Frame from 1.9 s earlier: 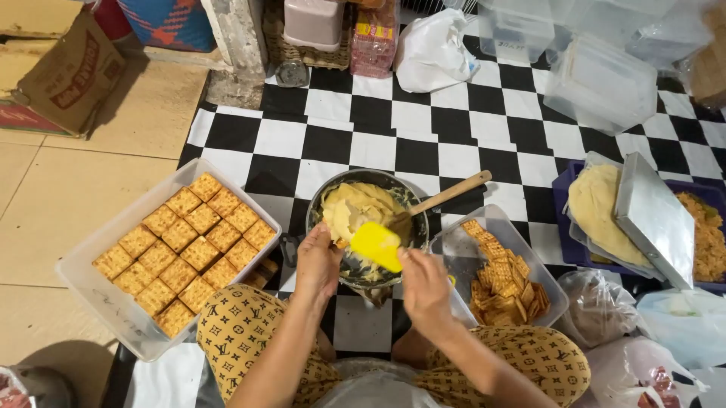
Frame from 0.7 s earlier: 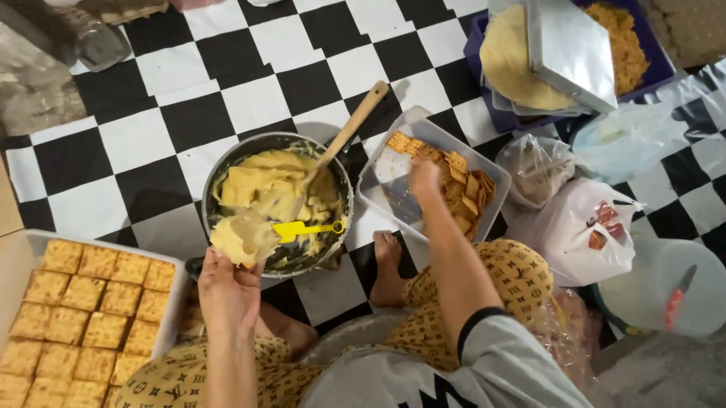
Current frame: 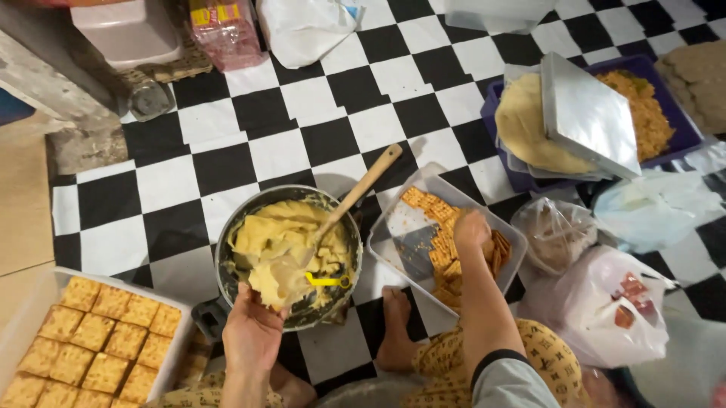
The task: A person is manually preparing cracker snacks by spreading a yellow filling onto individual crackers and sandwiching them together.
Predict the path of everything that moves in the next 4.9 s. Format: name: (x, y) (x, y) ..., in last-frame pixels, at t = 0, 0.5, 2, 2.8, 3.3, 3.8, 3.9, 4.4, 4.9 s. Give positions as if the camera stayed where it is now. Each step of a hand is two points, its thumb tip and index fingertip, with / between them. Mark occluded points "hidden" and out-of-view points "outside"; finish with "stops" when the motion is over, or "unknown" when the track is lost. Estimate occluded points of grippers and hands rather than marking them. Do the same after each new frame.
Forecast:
yellow silicone spatula: (324, 281) (324, 281) hidden hidden hidden (303, 277) (302, 275) (313, 263) (312, 292)
cracker spread with yellow filling: (279, 281) (270, 307) (266, 344) (271, 348) (268, 335) (244, 324) (245, 320) (255, 322) (251, 323)
plain square cracker: hidden (345, 260) (275, 352) (281, 354) (275, 342) (253, 326) (252, 322) (259, 328) hidden
left hand: (241, 286)/(255, 285) (237, 321)/(259, 301) (281, 376)/(258, 342) (281, 372)/(265, 357) (283, 345)/(270, 331) (265, 325)/(249, 322) (262, 324)/(247, 321) (266, 330)/(245, 319) (259, 329)/(240, 320)
right hand: (466, 217)/(471, 219) (366, 255)/(361, 253) (278, 370)/(282, 322) (291, 360)/(291, 327) (280, 360)/(281, 326) (317, 286)/(309, 271) (316, 285)/(312, 274) (327, 281)/(324, 277) (313, 332)/(324, 302)

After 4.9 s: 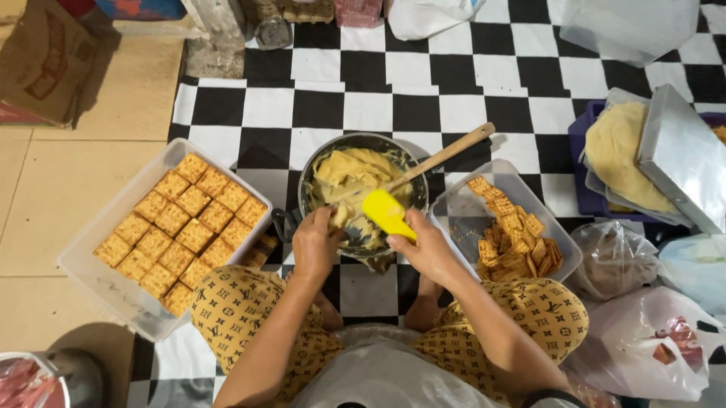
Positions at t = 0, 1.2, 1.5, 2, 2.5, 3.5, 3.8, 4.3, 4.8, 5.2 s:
yellow silicone spatula: (390, 216) (366, 226) (366, 230) (374, 222) (380, 217) (381, 218) (382, 214) (374, 220) (376, 220) (402, 206)
cracker spread with yellow filling: (338, 219) (338, 231) (337, 234) (344, 232) (344, 231) (348, 229) (345, 223) (343, 228) (345, 227) (349, 215)
plain square cracker: hidden hidden hidden (346, 236) (346, 233) (350, 233) (347, 226) (346, 231) (347, 230) (351, 219)
left hand: (342, 227)/(333, 211) (347, 233)/(338, 218) (349, 234)/(338, 216) (351, 236)/(341, 220) (353, 238)/(341, 222) (354, 235)/(345, 219) (358, 234)/(344, 210) (354, 237)/(341, 224) (358, 234)/(346, 225) (362, 218)/(345, 209)
right hand: (389, 240)/(402, 223) (373, 235)/(387, 236) (373, 235)/(387, 239) (380, 231)/(395, 235) (386, 225)/(398, 230) (386, 225)/(396, 231) (388, 223)/(398, 230) (380, 227)/(391, 234) (383, 227)/(393, 234) (408, 214)/(416, 218)

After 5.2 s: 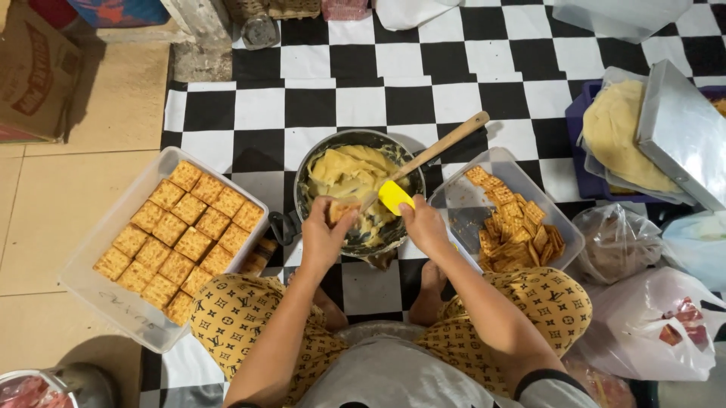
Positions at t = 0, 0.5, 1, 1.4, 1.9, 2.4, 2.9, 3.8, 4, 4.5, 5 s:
yellow silicone spatula: (397, 198) (388, 211) (381, 215) (390, 209) (377, 216) (376, 217) (377, 218) (400, 199) (393, 205) (376, 218) (400, 207)
cracker spread with yellow filling: (343, 211) (352, 222) (348, 226) (351, 224) (348, 226) (343, 227) (342, 226) (346, 220) (351, 217) (346, 223) (341, 216)
plain square cracker: (345, 214) (354, 225) (350, 230) (353, 227) (351, 230) (345, 230) (344, 229) (347, 222) (353, 220) (349, 226) (343, 219)
left hand: (356, 213)/(339, 205) (365, 226)/(354, 214) (363, 227)/(352, 214) (365, 229)/(352, 215) (357, 239)/(348, 214) (358, 233)/(345, 218) (357, 232)/(345, 217) (361, 218)/(342, 211) (364, 224)/(353, 213) (361, 226)/(353, 210) (354, 222)/(339, 211)
right hand: (403, 206)/(413, 209) (392, 222)/(404, 223) (388, 224)/(401, 225) (395, 217)/(406, 222) (384, 221)/(395, 230) (383, 223)/(394, 230) (384, 224)/(396, 234) (409, 205)/(415, 213) (398, 212)/(408, 217) (385, 225)/(394, 231) (408, 213)/(416, 218)

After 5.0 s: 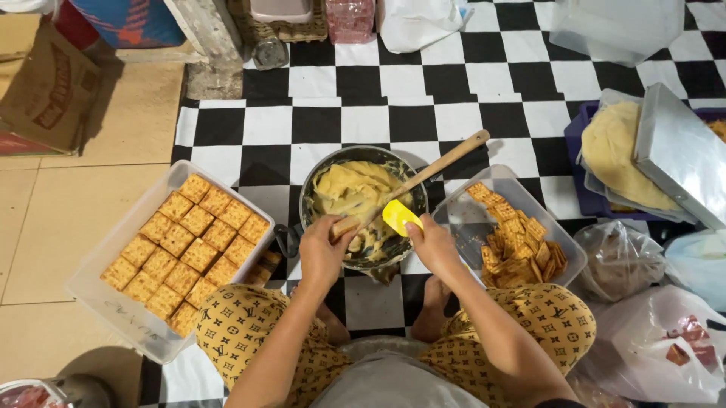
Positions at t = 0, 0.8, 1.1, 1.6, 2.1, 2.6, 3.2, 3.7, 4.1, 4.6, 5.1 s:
yellow silicone spatula: (403, 219) (381, 226) (382, 227) (411, 217) (387, 226) (392, 225) (396, 220) (381, 230) (383, 233) (385, 231) (417, 229)
cracker spread with yellow filling: (345, 226) (349, 234) (347, 234) (348, 223) (353, 233) (357, 235) (345, 233) (347, 238) (348, 239) (350, 238) (345, 228)
plain square cracker: (347, 229) (351, 238) (350, 238) (349, 227) (355, 236) (359, 238) (348, 238) (349, 241) (350, 242) (352, 242) (347, 232)
left hand: (357, 232)/(343, 221) (362, 242)/(354, 227) (361, 241)/(354, 225) (361, 229)/(347, 215) (367, 238)/(357, 228) (367, 239)/(359, 226) (368, 246)/(350, 227) (362, 244)/(356, 229) (363, 243)/(356, 229) (367, 241)/(360, 229) (359, 233)/(342, 221)
right hand: (410, 225)/(419, 230) (388, 232)/(400, 240) (387, 233)/(401, 243) (418, 220)/(426, 224) (393, 232)/(405, 238) (396, 231)/(408, 237) (402, 224)/(412, 234) (386, 236)/(400, 244) (388, 238)/(402, 247) (390, 235)/(404, 244) (423, 232)/(431, 236)

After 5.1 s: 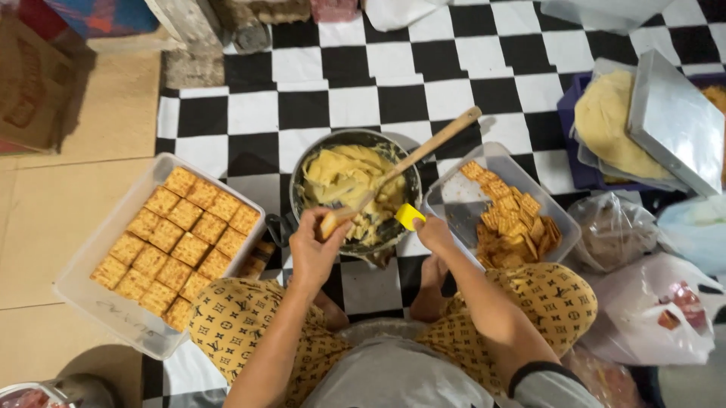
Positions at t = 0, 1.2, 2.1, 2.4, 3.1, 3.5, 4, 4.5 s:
yellow silicone spatula: (411, 218) (393, 213) (374, 215) (374, 218) (429, 218) (362, 218) (411, 207) (415, 207)
cracker spread with yellow filling: (335, 221) (348, 230) (339, 226) (340, 228) (322, 220) (328, 226) (337, 228) (337, 227)
plain square cracker: (337, 224) (350, 234) (341, 229) (343, 231) (324, 225) (331, 230) (340, 232) (340, 230)
left hand: (350, 226)/(331, 214) (360, 234)/(347, 223) (350, 233)/(341, 219) (353, 232)/(344, 217) (341, 226)/(326, 213) (340, 225)/(329, 210) (349, 232)/(335, 223) (353, 233)/(339, 218)
right hand: (416, 220)/(425, 224) (398, 219)/(410, 218) (378, 219)/(393, 227) (379, 222)/(394, 230) (436, 220)/(446, 226) (364, 223)/(382, 224) (417, 208)/(426, 213) (418, 210)/(429, 217)

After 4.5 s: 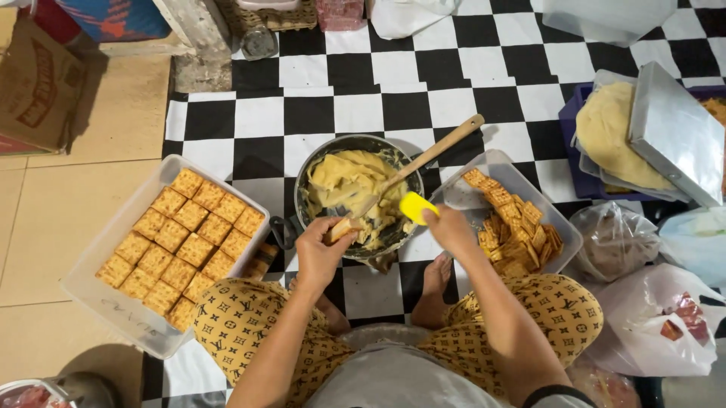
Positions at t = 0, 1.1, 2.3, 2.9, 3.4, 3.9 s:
yellow silicone spatula: (419, 209) (401, 206) (390, 213) (411, 222) (389, 211) (449, 158)
cracker spread with yellow filling: (341, 228) (350, 221) (347, 228) (323, 218) (314, 216) (106, 290)
plain square cracker: (344, 231) (353, 224) (349, 231) (323, 222) (311, 219) (104, 289)
left hand: (357, 235)/(343, 220) (360, 226)/(348, 212) (357, 234)/(347, 219) (321, 223)/(314, 212) (300, 217)/(307, 212) (97, 295)/(103, 293)
right hand: (422, 212)/(433, 219) (408, 212)/(418, 218) (396, 217)/(413, 226) (417, 222)/(427, 228) (399, 217)/(402, 220) (465, 170)/(463, 176)

